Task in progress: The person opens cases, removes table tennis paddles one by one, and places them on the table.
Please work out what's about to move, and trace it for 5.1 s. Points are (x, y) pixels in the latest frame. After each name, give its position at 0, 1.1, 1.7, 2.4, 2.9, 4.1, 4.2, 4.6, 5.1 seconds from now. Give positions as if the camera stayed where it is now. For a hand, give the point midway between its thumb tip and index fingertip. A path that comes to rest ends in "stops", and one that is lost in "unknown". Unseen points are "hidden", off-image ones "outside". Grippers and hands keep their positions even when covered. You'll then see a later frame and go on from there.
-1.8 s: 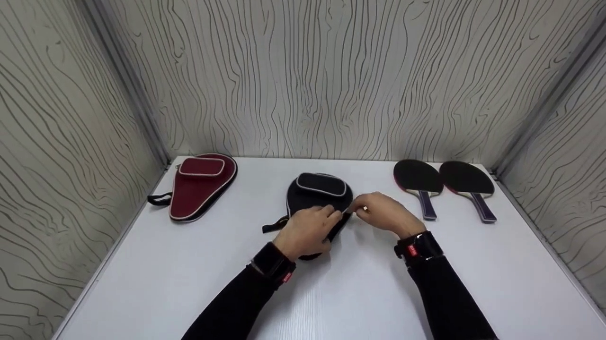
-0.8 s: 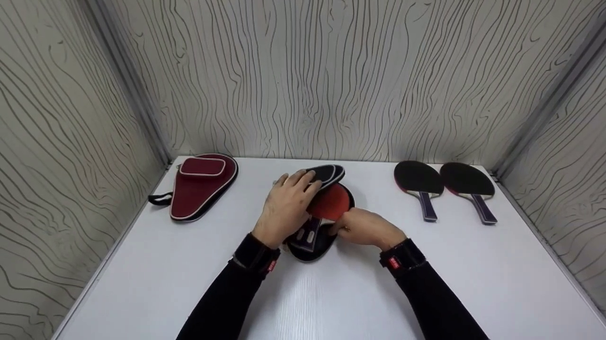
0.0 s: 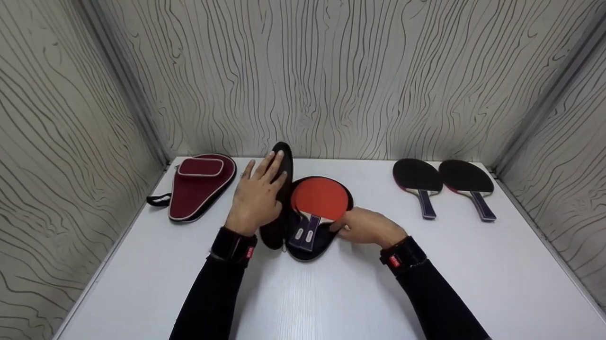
black paddle case: (295, 210) (280, 208) stops
red table tennis paddle: (319, 206) (319, 206) (319, 206) (301, 201) (307, 192) (345, 171) (350, 170) (366, 172) (368, 178)
left hand: (289, 193) (282, 211) stops
right hand: (344, 241) (336, 240) (328, 236) (300, 238) (314, 219) (365, 187) (369, 186) (382, 189) (383, 202)

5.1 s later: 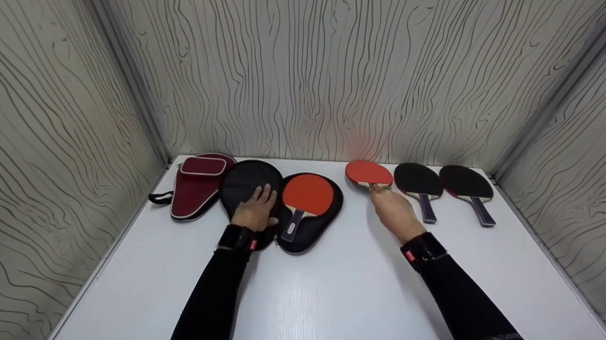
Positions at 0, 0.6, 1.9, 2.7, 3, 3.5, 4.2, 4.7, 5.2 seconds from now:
red table tennis paddle: (305, 202) (305, 202) (304, 201) (305, 201) (306, 200) (310, 193) (327, 187) (341, 189) (364, 191)
right hand: (384, 205) (383, 217) (310, 227) (295, 243) (298, 238) (309, 221) (344, 202) (360, 206) (386, 210)

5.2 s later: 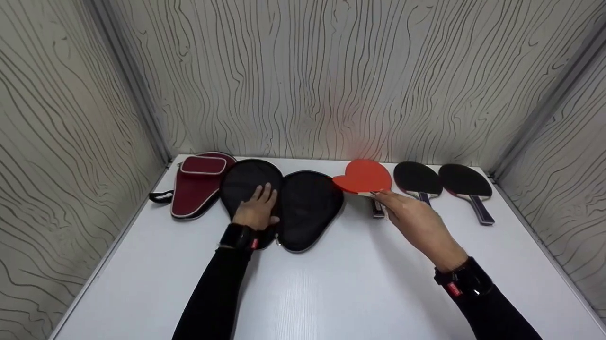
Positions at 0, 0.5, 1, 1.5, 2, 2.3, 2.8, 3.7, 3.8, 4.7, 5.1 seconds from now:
red table tennis paddle: (365, 189) (402, 194) (435, 201) (458, 212) (468, 218) (467, 225) stops
right hand: (386, 209) (422, 218) (456, 227) (481, 238) (488, 248) (483, 264) (476, 261) (359, 219) (349, 222) (339, 240) (339, 240)

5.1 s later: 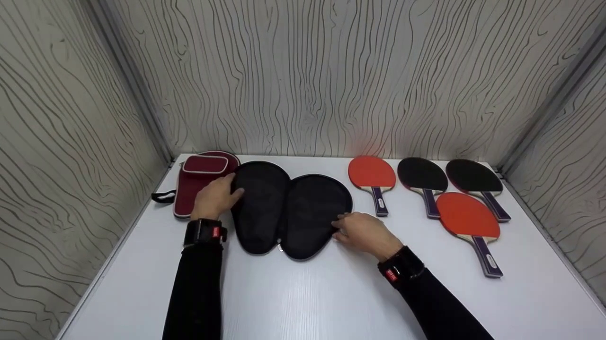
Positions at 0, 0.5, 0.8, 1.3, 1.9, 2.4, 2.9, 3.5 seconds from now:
black paddle case: (288, 210) (289, 209) (291, 207) (300, 209) (315, 208) (315, 212) (314, 208) (290, 188)
left hand: (245, 190) (250, 180) (260, 172) (298, 179) (328, 204) (336, 236) (319, 249) (304, 224)
right hand: (342, 239) (342, 239) (342, 239) (346, 236) (354, 234) (356, 236) (355, 231) (358, 222)

